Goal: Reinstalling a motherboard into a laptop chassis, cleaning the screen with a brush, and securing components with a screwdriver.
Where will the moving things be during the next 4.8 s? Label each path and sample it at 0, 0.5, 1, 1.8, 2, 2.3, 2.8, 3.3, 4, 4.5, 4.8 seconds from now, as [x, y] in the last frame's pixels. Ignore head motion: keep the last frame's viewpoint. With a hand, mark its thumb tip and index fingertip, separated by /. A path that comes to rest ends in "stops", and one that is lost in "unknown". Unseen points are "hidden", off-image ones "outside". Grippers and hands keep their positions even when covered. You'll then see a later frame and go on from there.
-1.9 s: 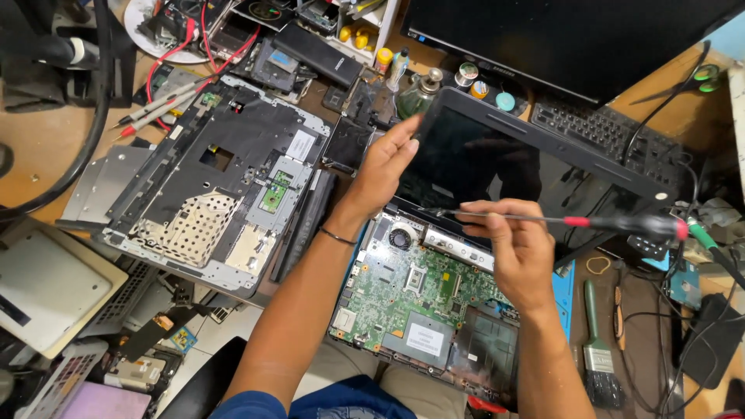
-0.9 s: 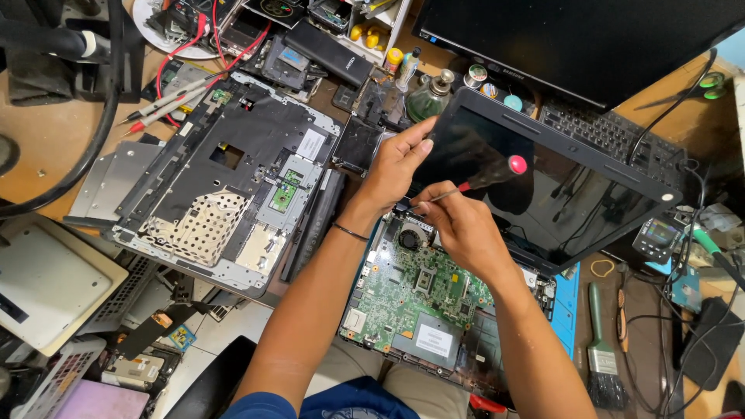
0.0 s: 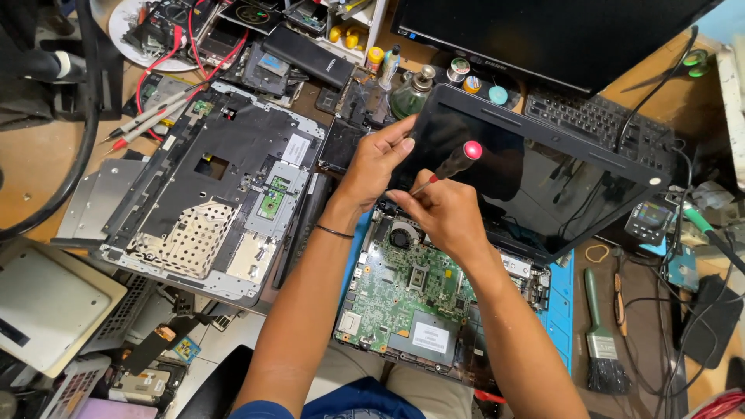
red and black screwdriver: [436, 177] [436, 172] [442, 169] [429, 166] [427, 163] [425, 161] [431, 164] [448, 172] [442, 159] [591, 181] [613, 185]
left hand: [412, 138]/[419, 113] [408, 139]/[416, 115] [411, 139]/[418, 114] [416, 141]/[421, 102] [405, 161]/[424, 139] [412, 173]/[420, 143] [423, 183]/[416, 170] [425, 185]/[421, 177] [421, 180]/[413, 180] [424, 176]/[432, 177] [431, 178]/[434, 172]
right hand: [397, 197]/[407, 200] [409, 192]/[410, 190] [409, 188]/[414, 186] [405, 181]/[421, 185] [409, 180]/[425, 175] [414, 182]/[430, 181] [424, 212]/[442, 173] [447, 158]/[487, 72] [423, 177]/[431, 158] [564, 173]/[561, 171] [606, 175]/[601, 174]

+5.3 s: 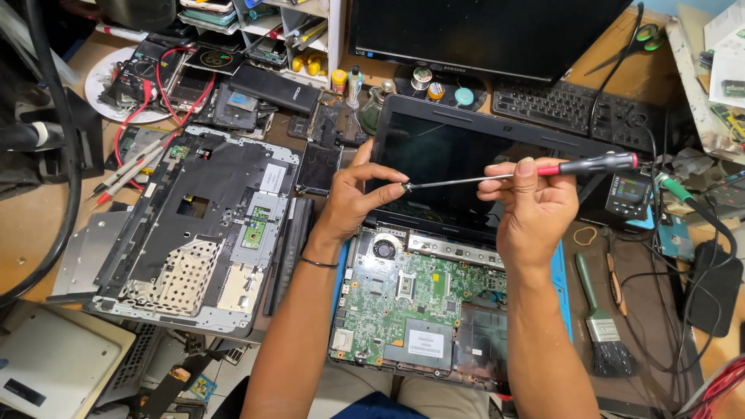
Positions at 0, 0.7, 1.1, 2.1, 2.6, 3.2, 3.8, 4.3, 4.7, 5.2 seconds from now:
red and black screwdriver: [541, 171] [532, 191] [526, 203] [543, 210] [541, 213] [551, 221] [476, 200] [464, 204] [422, 192] [410, 194]
left hand: [402, 192]/[402, 179] [402, 192]/[402, 184] [398, 188]/[400, 186] [383, 165]/[384, 177] [384, 164]/[385, 177] [373, 157]/[375, 130] [375, 160]/[376, 128] [377, 157]/[376, 129] [378, 158]/[377, 132] [398, 187]/[398, 170]
right hand: [531, 160]/[531, 165] [515, 182]/[518, 184] [507, 195]/[509, 199] [546, 205]/[541, 203] [540, 209]/[537, 206] [506, 209]/[514, 208] [436, 202]/[442, 202] [431, 209]/[430, 207] [397, 200]/[392, 196] [387, 192]/[409, 201]

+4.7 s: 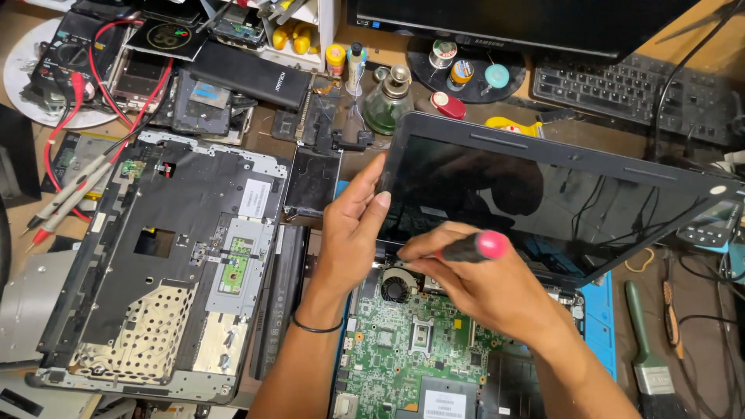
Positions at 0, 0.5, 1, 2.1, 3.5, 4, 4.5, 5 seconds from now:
red and black screwdriver: [448, 253] [430, 245] [439, 239] hidden [502, 232] [497, 248] [522, 245] [643, 245]
left hand: [387, 195]/[385, 155] [415, 253]/[415, 223] [419, 247]/[416, 241] [409, 245]/[410, 214] [386, 203]/[381, 160] [386, 203]/[381, 159] [386, 204]/[382, 160] [415, 238]/[421, 215]
right hand: [413, 264]/[406, 255] [398, 240]/[428, 256] [408, 282]/[440, 252] [460, 231]/[406, 228] [492, 241]/[543, 177] [487, 259]/[532, 205] [517, 243]/[575, 198] [692, 245]/[643, 235]

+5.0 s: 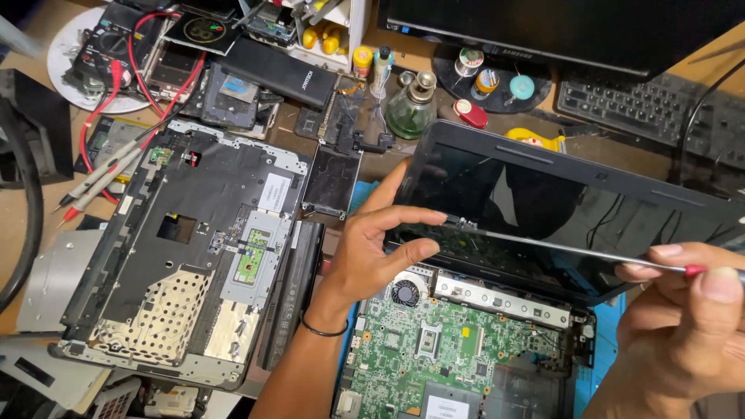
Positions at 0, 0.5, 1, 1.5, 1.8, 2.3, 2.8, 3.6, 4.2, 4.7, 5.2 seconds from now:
red and black screwdriver: [663, 267] [664, 275] [652, 282] [654, 283] [654, 282] [643, 282] [650, 285] [668, 294] [663, 304] [676, 327] [535, 294]
left hand: [432, 242]/[439, 220] [431, 235]/[437, 229] [434, 238]/[436, 232] [437, 240]/[434, 233] [438, 243]/[434, 235] [443, 246]/[440, 240] [428, 230]/[430, 232] [423, 231]/[426, 233] [424, 232]/[423, 237] [431, 240]/[429, 247] [384, 217]/[401, 160]
right hand: [714, 271]/[664, 256] [714, 281]/[671, 275] [683, 289]/[678, 281] [687, 290]/[668, 284] [688, 289]/[677, 272] [675, 284]/outside [684, 288]/outside [717, 303]/[675, 287] [700, 316]/outside [674, 330]/[721, 307] [509, 297]/[532, 278]

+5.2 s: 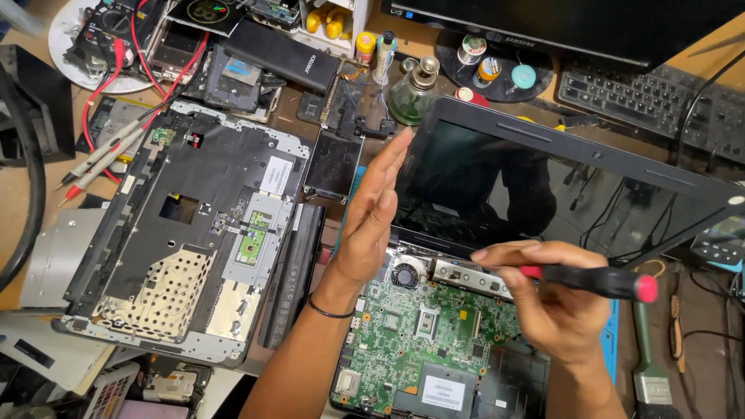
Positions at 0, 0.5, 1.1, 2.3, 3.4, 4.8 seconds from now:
red and black screwdriver: [536, 271] [511, 263] [518, 267] [463, 240] [450, 247] [732, 405]
left hand: [390, 193]/[406, 139] [391, 195]/[411, 140] [395, 196]/[414, 143] [426, 232]/[440, 218] [434, 243]/[441, 247] [417, 196]/[403, 144]
right hand: [510, 275]/[533, 255] [489, 266]/[505, 249] [493, 270]/[514, 253] [428, 249]/[450, 239] [485, 240]/[453, 200] outside

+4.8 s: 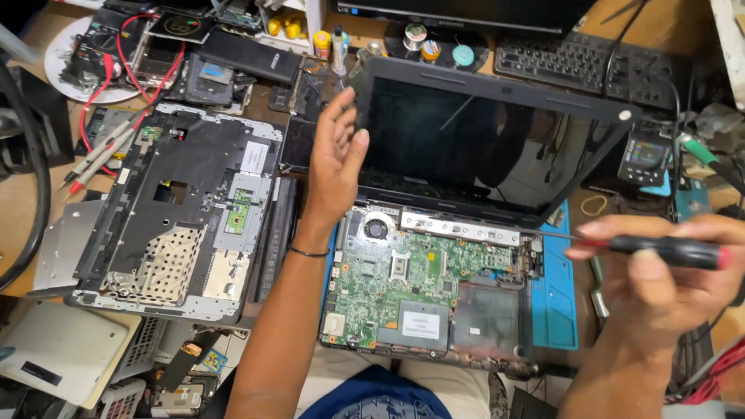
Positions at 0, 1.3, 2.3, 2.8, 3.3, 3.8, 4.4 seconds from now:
red and black screwdriver: [611, 243] [541, 304] [531, 309] [523, 311] [517, 314] [522, 319] [518, 321]
left hand: [363, 134]/[348, 95] outside [444, 286]/[440, 271] [427, 282]/[428, 281] [414, 280]/[414, 280] [408, 283]/[409, 279] [406, 286]/[400, 283]
right hand: [638, 251]/[680, 237] [591, 316]/[560, 307] [575, 314]/[575, 314] [567, 315]/[575, 318] [568, 320]/[573, 320] [574, 326]/[581, 326] [568, 327]/[579, 325]

